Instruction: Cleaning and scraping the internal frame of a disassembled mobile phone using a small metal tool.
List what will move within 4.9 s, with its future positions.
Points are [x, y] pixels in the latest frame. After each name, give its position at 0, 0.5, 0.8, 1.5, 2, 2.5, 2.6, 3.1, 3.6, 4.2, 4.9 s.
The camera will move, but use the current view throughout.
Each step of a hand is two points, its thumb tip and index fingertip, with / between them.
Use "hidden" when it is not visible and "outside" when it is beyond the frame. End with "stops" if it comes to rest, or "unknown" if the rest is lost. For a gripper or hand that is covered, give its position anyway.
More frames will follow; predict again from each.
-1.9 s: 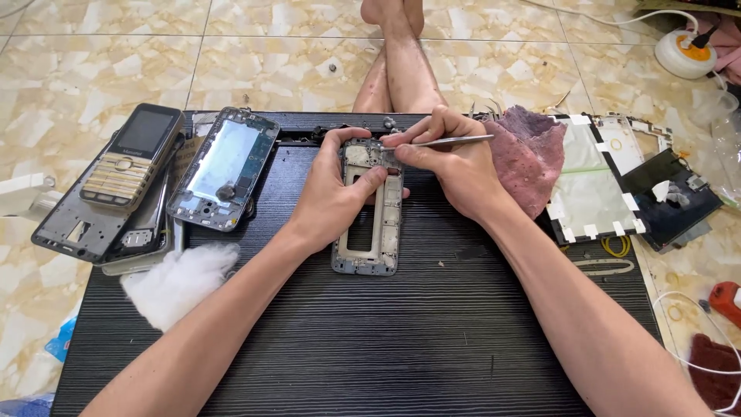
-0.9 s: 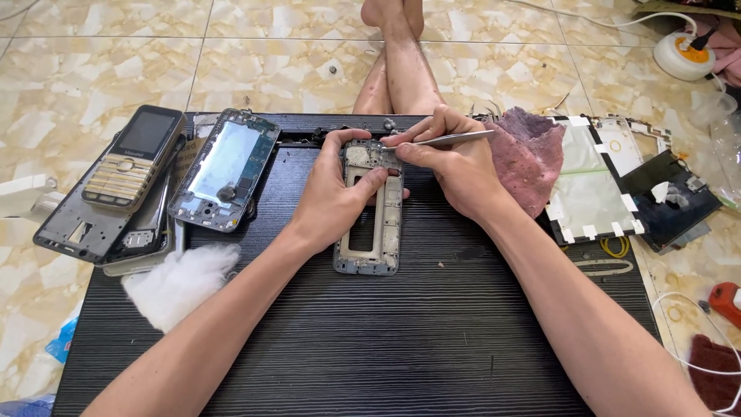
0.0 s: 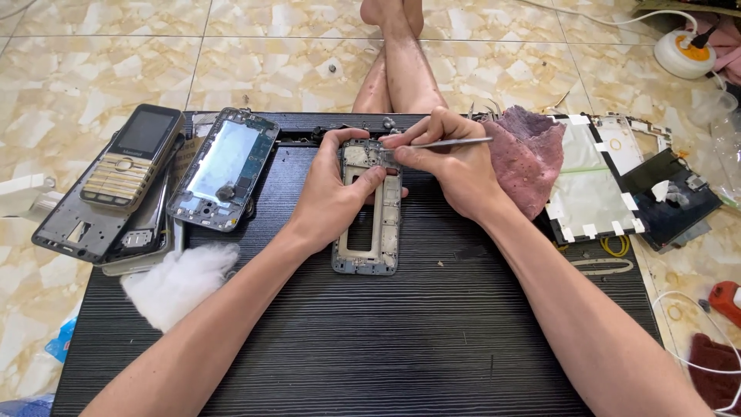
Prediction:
right hand: [392, 153]/[421, 153] [392, 154]/[420, 153] [390, 156]/[419, 156] [393, 151]/[422, 150] [387, 158]/[418, 156] [392, 154]/[420, 152] [388, 158]/[417, 155] [386, 157]/[410, 156] [385, 154]/[412, 157] [383, 153]/[407, 157] [378, 155]/[407, 160]

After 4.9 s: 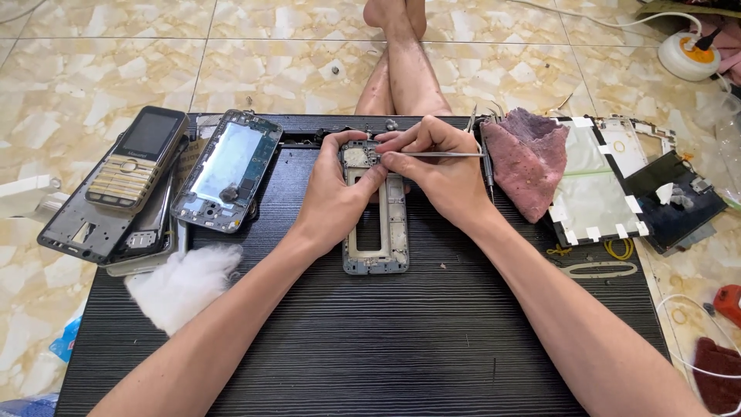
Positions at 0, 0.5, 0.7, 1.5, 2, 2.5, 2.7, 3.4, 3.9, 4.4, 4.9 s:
metal tweezers: [431, 154] [426, 158] [423, 163] [427, 158] [415, 174] [409, 174] [415, 170] [416, 170] [404, 178] [430, 161] [426, 158]
left hand: [386, 172]/[368, 139] [383, 169]/[364, 136] [384, 169]/[363, 138] [380, 166]/[359, 135] [375, 169]/[348, 138] [369, 170]/[342, 139] [367, 166]/[340, 135] [371, 166]/[345, 136] [368, 172]/[347, 137] [366, 162]/[343, 133] [375, 165]/[347, 135]
right hand: [379, 157]/[407, 162] [375, 148]/[397, 162] [372, 158]/[395, 166] [374, 145]/[397, 162] [366, 151]/[392, 171] [363, 156]/[386, 174] [372, 149]/[391, 170] [371, 150]/[391, 171] [361, 155]/[384, 174] [377, 153]/[399, 166] [374, 154]/[393, 165]

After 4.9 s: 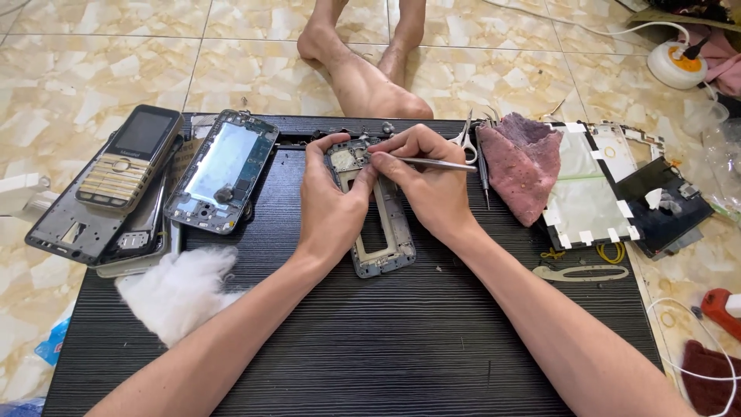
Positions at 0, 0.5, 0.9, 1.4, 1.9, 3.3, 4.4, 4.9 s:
gray phone mid-frame: [369, 208] [372, 210] [374, 209] [375, 209] [376, 208] [351, 220] [341, 216] [339, 221]
metal tweezers: [424, 161] [415, 171] [422, 163] [418, 165] [418, 166] [440, 152] [433, 152] [433, 151]
left hand: [373, 167]/[345, 137] [368, 170]/[343, 138] [375, 169]/[347, 137] [371, 170]/[345, 137] [371, 168]/[345, 137] [368, 183]/[373, 143] [362, 184]/[368, 155] [373, 198]/[382, 166]
right hand: [372, 157]/[391, 167] [361, 161]/[379, 173] [375, 152]/[391, 167] [369, 152]/[383, 167] [366, 157]/[384, 173] [384, 166]/[409, 163] [387, 171]/[410, 165] [387, 179]/[408, 168]

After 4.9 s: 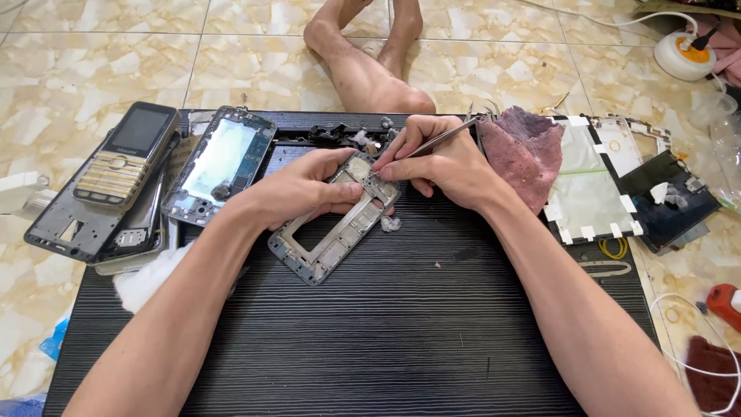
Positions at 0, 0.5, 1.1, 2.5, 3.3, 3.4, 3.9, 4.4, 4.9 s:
gray phone mid-frame: [335, 218] [332, 221] [332, 221] [334, 222] [340, 215] [341, 213] [343, 211] [341, 211] [346, 197]
metal tweezers: [428, 145] [431, 150] [431, 151] [433, 150] [431, 156] [432, 153] [436, 153] [431, 156] [450, 142]
left hand: [369, 193]/[378, 161] [367, 198]/[366, 161] [364, 197]/[360, 160] [365, 200]/[362, 165] [363, 182]/[368, 154] [362, 180]/[369, 153] [363, 179]/[364, 150] [360, 176]/[359, 145] [349, 158]/[351, 127]
right hand: [383, 174]/[404, 163] [392, 187]/[411, 169] [390, 187]/[408, 172] [387, 183]/[406, 172] [380, 173]/[404, 168] [382, 167]/[405, 162] [383, 163]/[406, 162] [382, 167]/[403, 164] [396, 135]/[419, 139]

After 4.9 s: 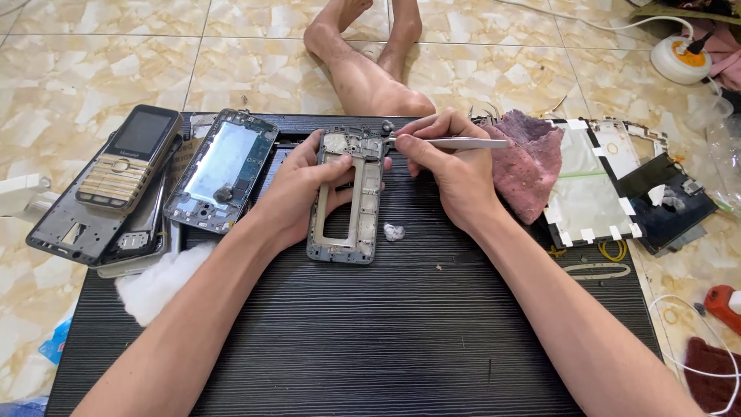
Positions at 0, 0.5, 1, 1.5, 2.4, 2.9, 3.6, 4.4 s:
gray phone mid-frame: [347, 197] [352, 209] [349, 229] [346, 204] [348, 213] [358, 216] stops
metal tweezers: [452, 142] [461, 134] [361, 178] [236, 192] [412, 122] [422, 150] [426, 147] [425, 154]
dark dirty cotton ball: [223, 195] [223, 195] [223, 195] [277, 173] [349, 143] [360, 156] [365, 158] [365, 164]
left hand: [351, 158]/[353, 128] [359, 171]/[370, 135] [329, 174]/[341, 152] [323, 159]/[337, 129] [342, 166]/[348, 129] [353, 169]/[360, 140] [356, 165]/[370, 141] [347, 163]/[359, 154]
right hand: [397, 135]/[420, 140] [413, 112]/[419, 125] [290, 167]/[315, 175] [201, 203]/[220, 194] [359, 127]/[377, 131] [368, 158]/[386, 159] [377, 154]/[392, 155] [376, 152]/[392, 160]

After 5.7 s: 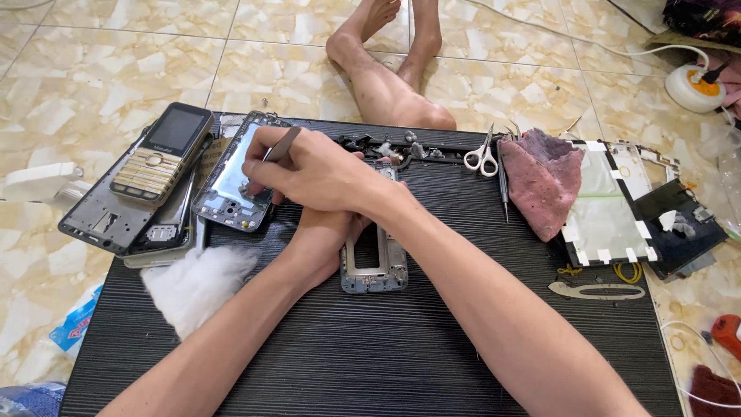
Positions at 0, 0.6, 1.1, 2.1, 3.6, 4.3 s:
gray phone mid-frame: [374, 235] [378, 242] [379, 222] [344, 217] [327, 225] [330, 235]
metal tweezers: [276, 154] [373, 206] [367, 208] [333, 201] [312, 211] [310, 215]
pink cloth: [542, 181] [542, 181] [533, 174] [424, 238] [400, 210] [416, 186]
left hand: [357, 186]/[339, 145] [348, 159]/[375, 154] [356, 160]/[377, 146] [332, 148]/[358, 141] [314, 158]/[338, 150] [317, 163]/[338, 157]
right hand: [252, 173]/[252, 177] [351, 224]/[354, 149] [503, 190]/[526, 160] [422, 265]/[414, 247] [391, 225]/[382, 215] [424, 205]/[411, 185]

